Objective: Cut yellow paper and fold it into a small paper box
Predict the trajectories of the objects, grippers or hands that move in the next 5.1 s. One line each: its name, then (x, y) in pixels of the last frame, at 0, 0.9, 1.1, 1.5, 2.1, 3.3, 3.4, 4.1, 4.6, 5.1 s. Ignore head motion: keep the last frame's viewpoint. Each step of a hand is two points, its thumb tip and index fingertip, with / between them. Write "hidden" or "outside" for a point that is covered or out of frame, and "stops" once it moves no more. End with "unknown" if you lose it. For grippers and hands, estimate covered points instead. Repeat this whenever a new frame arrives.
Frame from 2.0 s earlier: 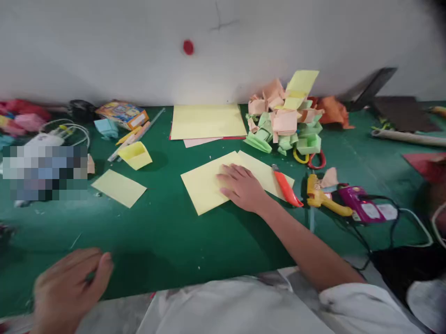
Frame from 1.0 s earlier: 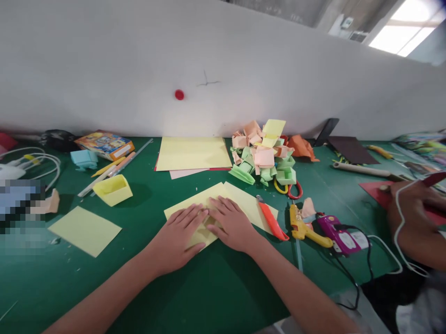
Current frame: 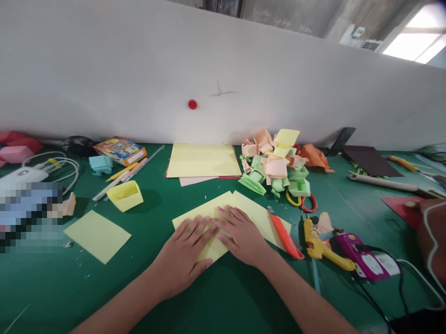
left hand: (212, 261)/(218, 228) (212, 266)/(219, 261) (207, 272)/(218, 271) (196, 280)/(196, 290) (206, 270)/(192, 278) (203, 275)/(202, 278) (203, 275)/(202, 278) (202, 275)/(215, 271) stops

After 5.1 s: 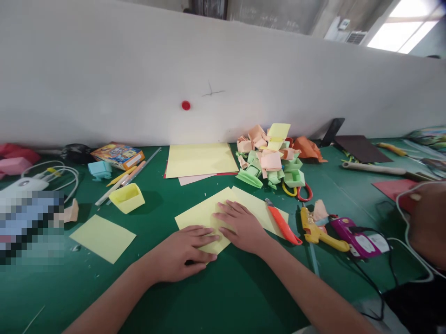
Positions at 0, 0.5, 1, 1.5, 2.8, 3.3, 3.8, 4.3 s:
left hand: (205, 267)/(219, 262) (204, 267)/(218, 261) (204, 267)/(218, 262) (204, 268)/(218, 262) (205, 266)/(220, 262) (205, 265)/(219, 262) (203, 260)/(212, 262) (184, 223)/(180, 205)
right hand: (221, 228)/(214, 216) (221, 228)/(214, 215) (221, 228)/(214, 216) (221, 237)/(213, 222) (259, 237)/(246, 231) (272, 223)/(264, 219) (268, 223)/(268, 227) (259, 213)/(253, 215)

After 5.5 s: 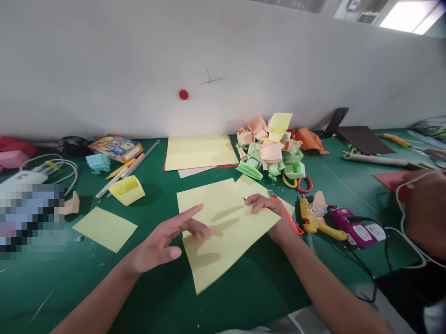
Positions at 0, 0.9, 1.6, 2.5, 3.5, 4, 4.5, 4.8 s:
large creased yellow paper sheet: (222, 227) (220, 244) (216, 232) (217, 245) stops
red utility knife: (289, 214) (284, 213) (284, 211) (235, 216) (207, 234) stops
left hand: (179, 248)/(201, 208) (211, 249)/(218, 243) (207, 230)/(217, 218) (191, 254)/(198, 200) (188, 263)/(199, 213) (194, 259)/(201, 212) (194, 259)/(201, 211) unknown
right hand: (254, 212)/(253, 216) (293, 221)/(283, 202) (280, 224)/(278, 202) (241, 219)/(245, 218) (222, 240)/(228, 235) (221, 241)/(225, 235) stops

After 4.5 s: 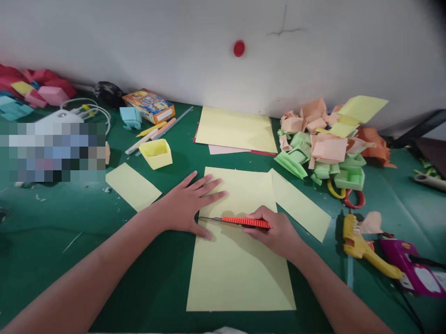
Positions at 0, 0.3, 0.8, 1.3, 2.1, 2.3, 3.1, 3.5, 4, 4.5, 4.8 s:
red utility knife: (240, 222) (241, 221) (243, 221) (243, 220) (246, 219) (247, 219) (252, 218) (254, 217) (253, 217) (255, 216) (259, 216)
right hand: (243, 228)/(248, 223) (245, 228)/(247, 222) (246, 226)/(250, 222) (247, 226)/(249, 220) (250, 225)/(252, 220) (251, 225)/(254, 220) (256, 225)/(258, 220) (257, 225)/(260, 219) (258, 225)/(260, 219) (260, 223)/(262, 219) (263, 223)/(265, 219)

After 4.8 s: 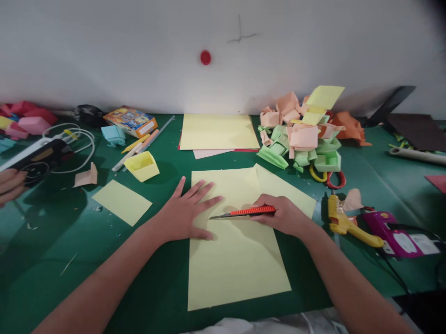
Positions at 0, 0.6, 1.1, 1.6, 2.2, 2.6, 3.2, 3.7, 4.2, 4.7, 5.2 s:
red utility knife: (248, 212) (250, 210) (251, 210) (253, 209) (255, 209) (257, 209) (260, 208) (261, 208) (263, 207) (265, 207) (267, 207)
right hand: (252, 218)/(254, 213) (255, 216)/(256, 210) (256, 215)/(258, 210) (258, 214)/(259, 209) (259, 214)/(263, 209) (261, 215)/(263, 210) (263, 214)/(266, 210) (265, 214)/(267, 209) (267, 214)/(269, 209) (269, 213)/(270, 208) (271, 213)/(273, 208)

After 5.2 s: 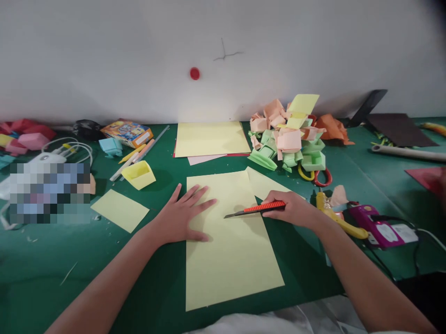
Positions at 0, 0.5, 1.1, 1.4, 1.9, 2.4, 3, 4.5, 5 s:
red utility knife: (260, 208) (262, 209) (265, 208) (267, 207) (268, 206) (271, 205) (275, 205) (284, 201) (288, 199)
right hand: (263, 213)/(265, 209) (265, 214)/(268, 210) (269, 213)/(271, 209) (270, 213)/(272, 208) (273, 212)/(273, 207) (276, 210)/(276, 206) (280, 210)/(281, 206) (290, 206)/(290, 201) (294, 204)/(294, 200)

